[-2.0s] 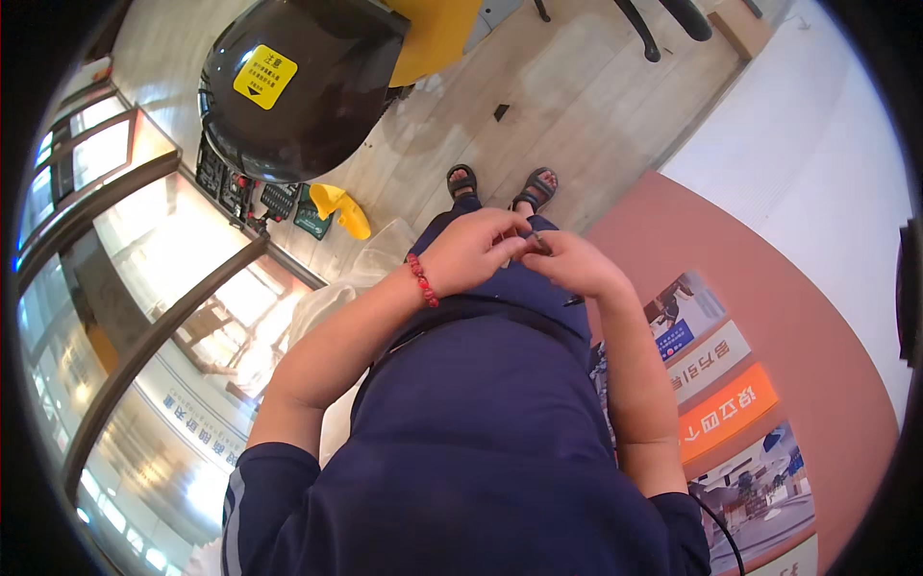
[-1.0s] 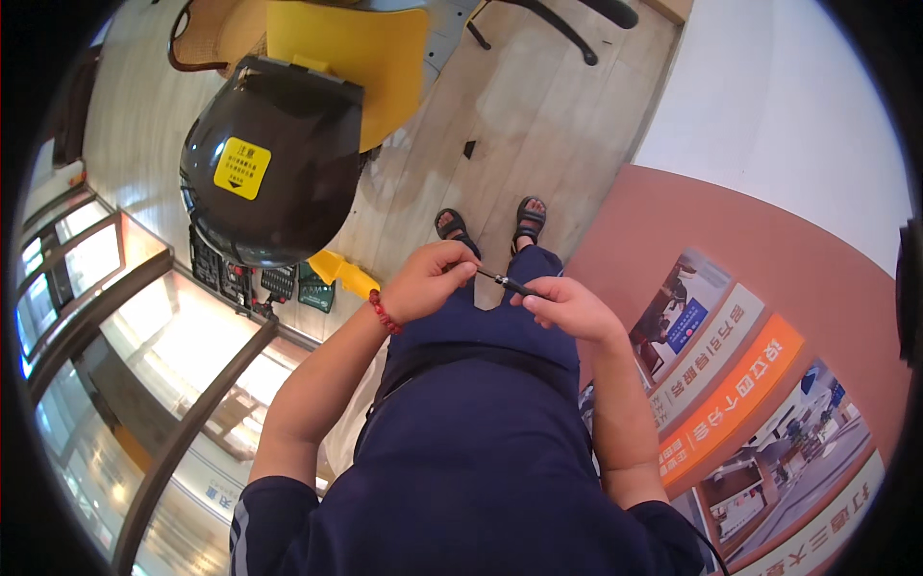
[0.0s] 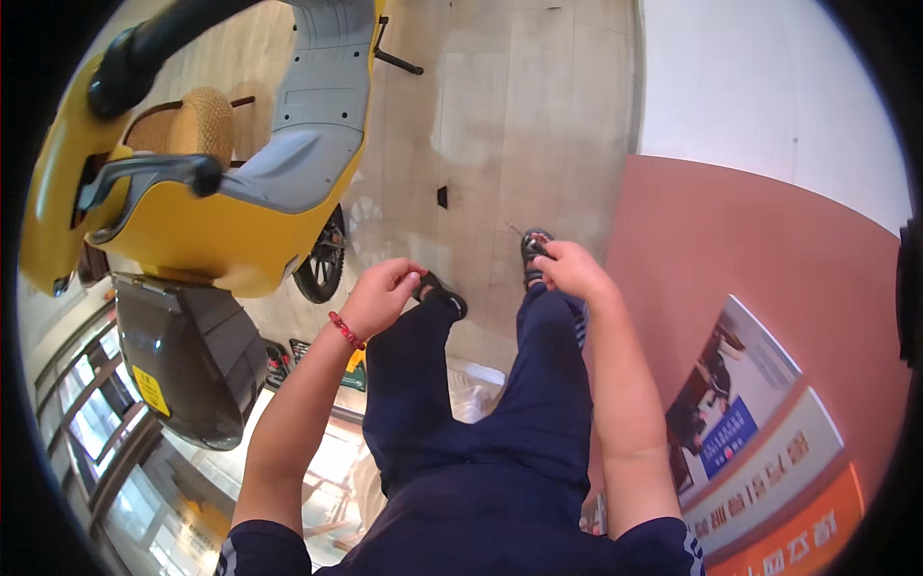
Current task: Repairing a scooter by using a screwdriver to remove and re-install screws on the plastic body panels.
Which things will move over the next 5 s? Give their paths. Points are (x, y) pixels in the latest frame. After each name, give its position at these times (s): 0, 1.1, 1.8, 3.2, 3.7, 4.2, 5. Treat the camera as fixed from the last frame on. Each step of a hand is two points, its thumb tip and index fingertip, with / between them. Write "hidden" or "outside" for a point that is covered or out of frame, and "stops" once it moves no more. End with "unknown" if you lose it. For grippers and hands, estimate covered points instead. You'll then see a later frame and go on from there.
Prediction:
black-handled screwdriver: (539, 249) (509, 160) (494, 149) hidden hidden (484, 150) (484, 150)
left hand: (415, 276)/(421, 273) (428, 205)/(428, 205) (310, 212)/(312, 196) (80, 221)/(88, 231) unknown
right hand: (535, 260)/(543, 269) (513, 164)/(515, 162) (502, 151)/(500, 148) (192, 171)/(173, 155) (448, 152)/(442, 146) (459, 188)/(439, 186) (447, 192)/(446, 192)

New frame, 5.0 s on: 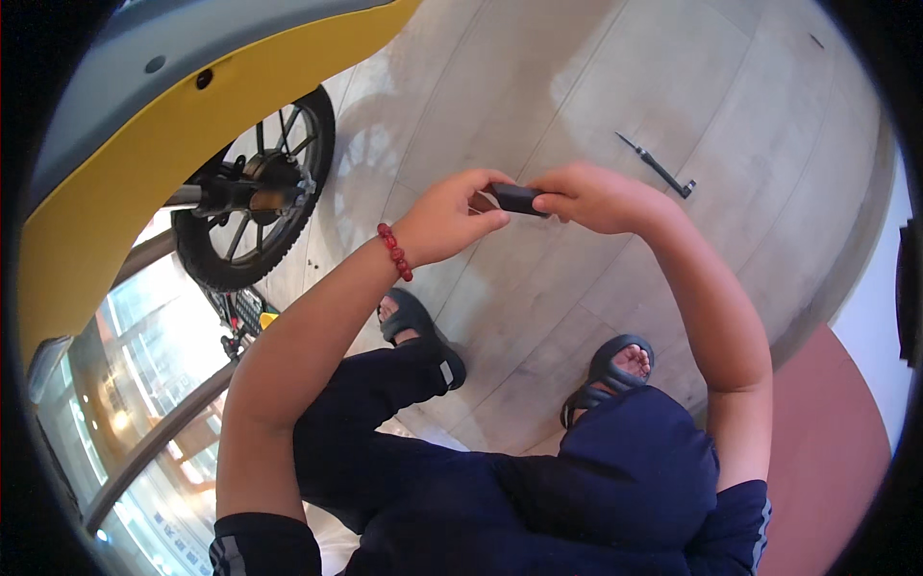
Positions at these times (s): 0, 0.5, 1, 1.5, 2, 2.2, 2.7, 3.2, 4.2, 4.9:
black trapezoid plastic cover: (518, 199) (497, 158) (419, 186) (236, 130) (237, 122) (237, 100) (224, 87) (218, 91) (223, 75) (211, 85)
small dark screw: hidden (519, 196) hidden hidden hidden hidden hidden hidden (308, 83) (219, 95)
left hand: (499, 211)/(506, 190) (474, 159)/(478, 150) (404, 197)/(409, 178) (231, 178)/(215, 141) (223, 164)/(204, 144) (218, 159)/(200, 132) (167, 133)/(174, 91) (168, 140)/(168, 91) (175, 120)/(177, 73) (174, 118)/(172, 76)
right hand: (538, 207)/(534, 201) (542, 160)/(534, 164) (530, 175)/(533, 173) outside (267, 106)/(262, 84) (265, 81)/(257, 63) (248, 78)/(269, 42) (237, 83)/(265, 47) (292, 87)/(288, 75) (227, 108)/(225, 79)

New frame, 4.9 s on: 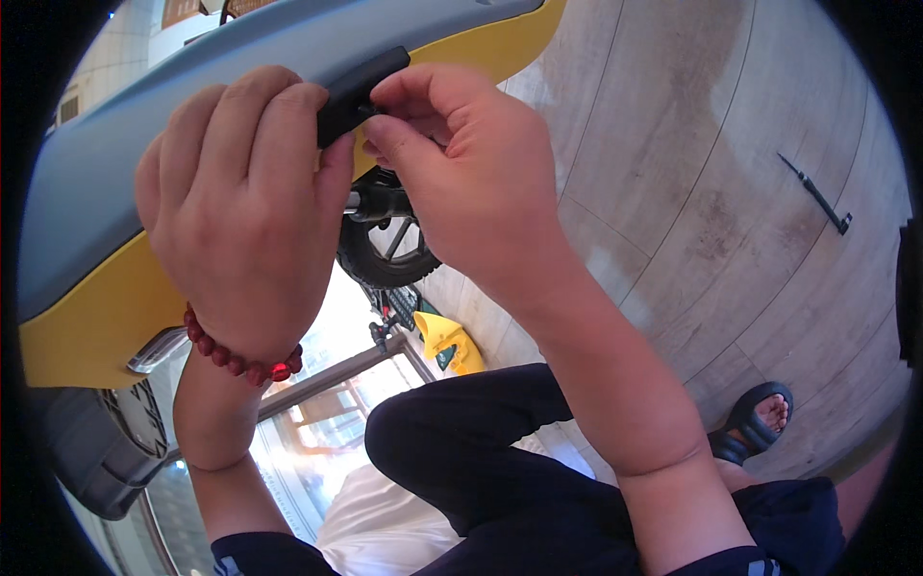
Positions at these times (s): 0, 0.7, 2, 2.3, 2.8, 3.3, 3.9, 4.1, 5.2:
black trapezoid plastic cover: (358, 98) (357, 95) (406, 138) (398, 134) (394, 131) (378, 119) (387, 118) (387, 112) (364, 97)
small dark screw: (369, 109) (368, 106) (417, 148) (413, 140) hidden hidden hidden hidden hidden
left hand: (321, 133)/(309, 94) (317, 135)/(311, 94) (404, 185)/(370, 145) (399, 184)/(365, 144) (399, 177)/(366, 136) (372, 165)/(335, 131) (368, 182)/(352, 146) (368, 182)/(352, 142) (341, 170)/(337, 129)
right hand: (381, 123)/(374, 94) (378, 126)/(383, 105) (433, 162)/(434, 142) (422, 160)/(429, 139) (425, 146)/(431, 135) (392, 122)/(406, 66) (396, 124)/(417, 65) (400, 121)/(420, 64) (384, 112)/(400, 60)

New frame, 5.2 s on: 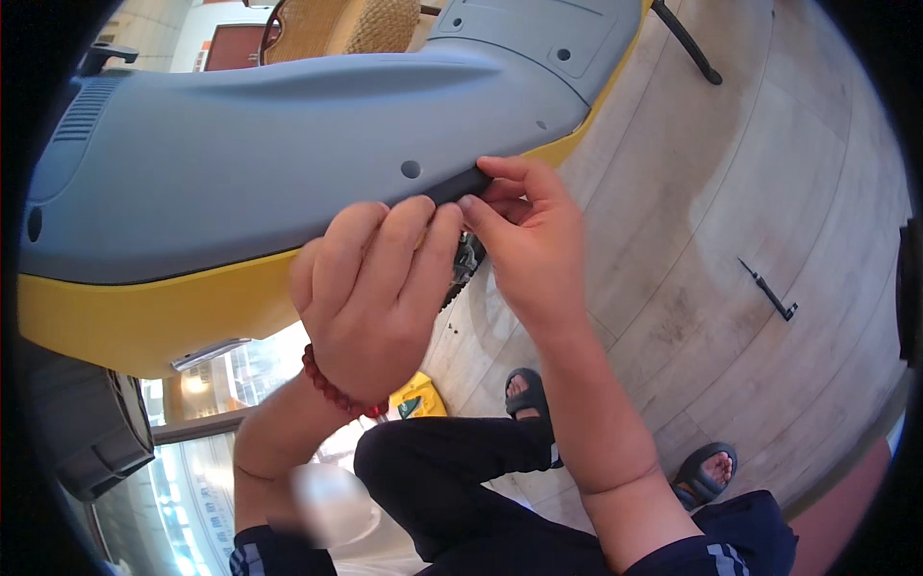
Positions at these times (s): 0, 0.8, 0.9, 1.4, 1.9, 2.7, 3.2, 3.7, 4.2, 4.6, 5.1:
black-handled screwdriver: (770, 294) (770, 294) (770, 294) (770, 294) (770, 294) (770, 294) (770, 294) (770, 293) (770, 292) (713, 273) (596, 277)
black trapezoid plastic cover: (451, 189) (464, 176) (467, 175) (464, 173) (467, 171) (463, 171) (462, 170) (469, 179) (451, 176) stops
left hand: (428, 245)/(440, 216) (430, 209)/(446, 183) (433, 208)/(442, 188) (423, 207)/(438, 193) (428, 204)/(440, 194) (420, 202)/(439, 177) (418, 205)/(437, 176) (417, 202)/(440, 172) (393, 192)/(422, 166) (405, 204)/(432, 183) (408, 204)/(436, 173)
right hand: (456, 201)/(475, 161) (452, 197)/(481, 157) (450, 196)/(478, 154) (448, 190)/(477, 149) (443, 185)/(481, 146) (444, 186)/(476, 146) (447, 189)/(477, 148) (603, 126)/(622, 140) (777, 297)/(792, 284) (714, 286)/(720, 277) (594, 289)/(605, 279)

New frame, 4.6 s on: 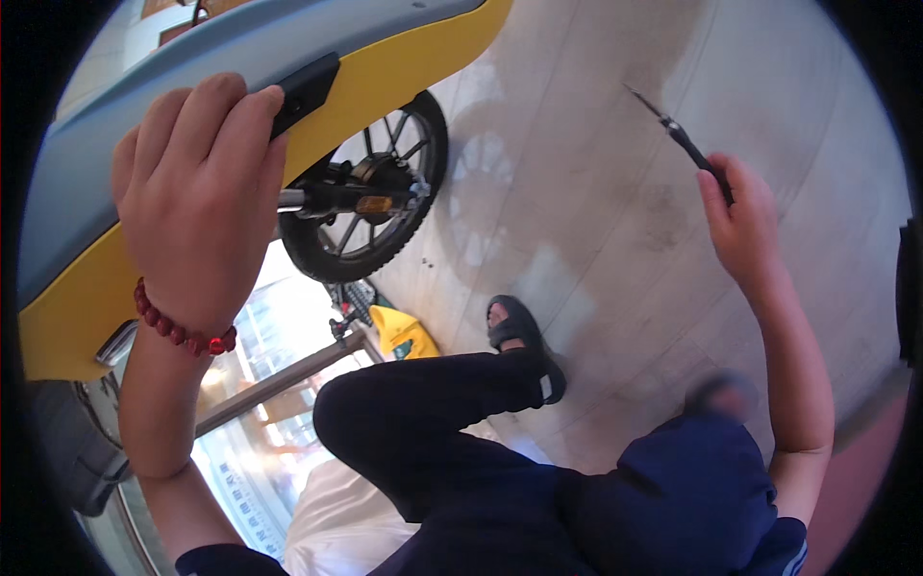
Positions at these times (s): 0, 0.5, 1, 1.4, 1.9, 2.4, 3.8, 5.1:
black-handled screwdriver: (695, 154) (482, 157) (441, 147) (435, 143) (429, 147) hidden (415, 149) (414, 159)
left hand: (257, 137)/(265, 104) (261, 137)/(267, 92) (260, 136)/(267, 92) (262, 138)/(269, 94) (259, 138)/(269, 95) (261, 136)/(267, 94) (288, 114)/(277, 92) (290, 111)/(275, 104)
right hand: (705, 180)/(711, 169) (509, 182)/(519, 164) (468, 167)/(473, 153) (463, 164)/(468, 149) (461, 167)/(464, 150) unknown

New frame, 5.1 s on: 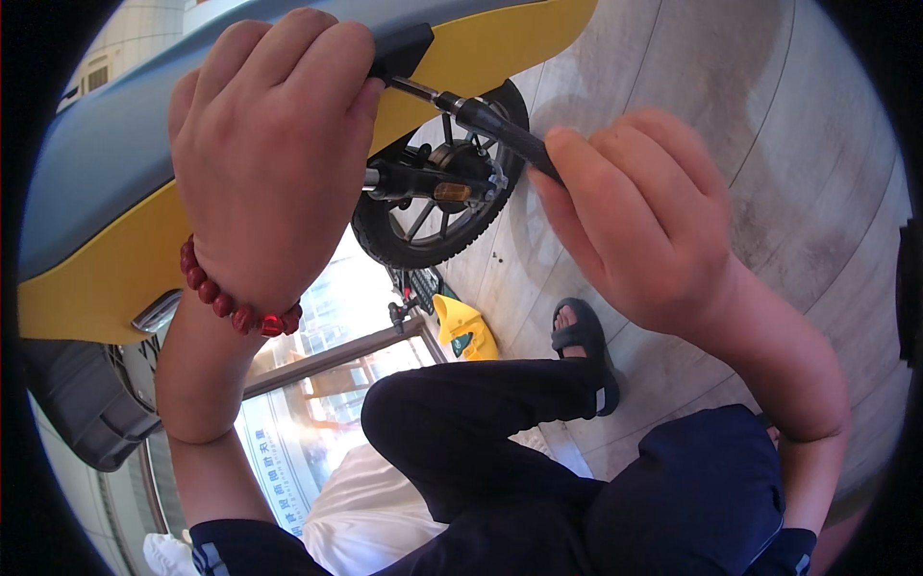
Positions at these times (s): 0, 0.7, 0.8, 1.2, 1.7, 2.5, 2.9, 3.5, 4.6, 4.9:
black-handled screwdriver: (519, 141) (516, 134) (518, 135) (525, 134) (526, 129) (518, 128) (514, 124) (506, 152) (479, 178) (482, 152)
black trapezoid plastic cover: (399, 53) (398, 55) (399, 55) (400, 54) (400, 53) (401, 52) (392, 56) (370, 65) stops
left hand: (370, 79)/(354, 69) (366, 84)/(349, 69) (365, 83)/(349, 70) (369, 80)/(352, 70) (374, 77)/(353, 71) (367, 82)/(351, 73) (349, 100)/(349, 61) (346, 164)/(346, 95) (415, 113)/(471, 104) (399, 141)/(390, 120)
right hand: (557, 172)/(555, 142) (557, 170)/(559, 145) (562, 171)/(562, 142) (560, 170)/(561, 137) (558, 164)/(561, 136) (560, 160)/(553, 134) (538, 140)/(547, 160) (532, 138)/(496, 194) (478, 202)/(490, 254) (491, 178)/(515, 212)

